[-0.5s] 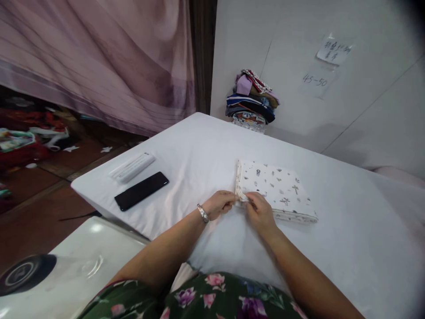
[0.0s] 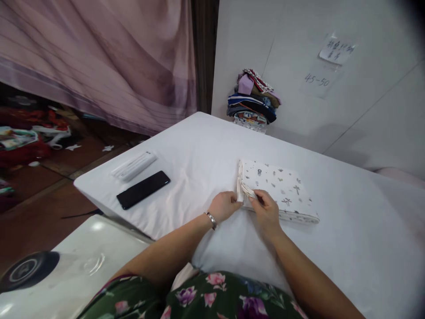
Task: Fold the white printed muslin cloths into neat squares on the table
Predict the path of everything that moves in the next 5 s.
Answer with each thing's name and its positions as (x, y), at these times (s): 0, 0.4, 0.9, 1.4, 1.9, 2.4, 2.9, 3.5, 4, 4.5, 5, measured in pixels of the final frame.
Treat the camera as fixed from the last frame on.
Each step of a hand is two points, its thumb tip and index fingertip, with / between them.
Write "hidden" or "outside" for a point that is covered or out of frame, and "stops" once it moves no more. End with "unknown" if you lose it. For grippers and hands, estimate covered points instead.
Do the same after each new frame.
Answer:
left hand: (243, 203)/(236, 206) (243, 201)/(239, 201) (242, 203)/(240, 202) (243, 198)/(235, 190) (246, 201)/(241, 202) (245, 201)/(241, 201) (244, 198)/(241, 202) (244, 197)/(242, 198) (242, 192)/(244, 194) (241, 194)/(240, 196) (240, 200)/(235, 203)
right hand: (253, 198)/(251, 193) (248, 203)/(242, 193) (249, 201)/(246, 193) (252, 198)/(251, 190) (251, 200)/(249, 192) (253, 197)/(251, 192) (248, 203)/(241, 195) (301, 208)/(297, 200) (311, 218)/(309, 204) (316, 217)/(312, 203) (316, 225)/(316, 207)

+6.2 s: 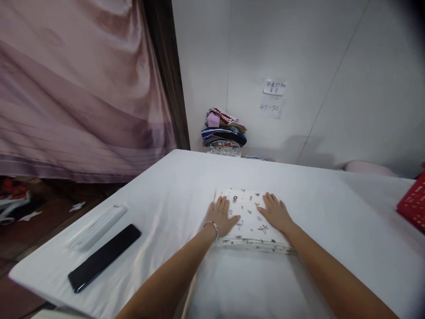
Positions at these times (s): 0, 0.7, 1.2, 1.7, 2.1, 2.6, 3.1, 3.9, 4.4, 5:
white printed muslin cloth: (250, 218) (250, 218) (250, 218) (250, 218) (252, 220) (257, 222) (263, 229) (277, 236) (296, 243) (298, 245)
left hand: (238, 217)/(228, 201) (239, 201)/(230, 190) (236, 221)/(232, 205) (236, 229)/(232, 211) (223, 206)/(217, 199) (230, 202)/(226, 200) (235, 199)/(228, 196) (242, 242)/(246, 251) (261, 221)/(265, 235) (259, 217)/(261, 219)
right hand: (260, 208)/(263, 197) (254, 200)/(258, 190) (256, 229)/(253, 212) (258, 233)/(253, 217) (281, 209)/(286, 201) (285, 211)/(286, 207) (287, 209)/(287, 202) (287, 209)/(283, 210) (305, 211)/(298, 222) (309, 216)/(299, 220)

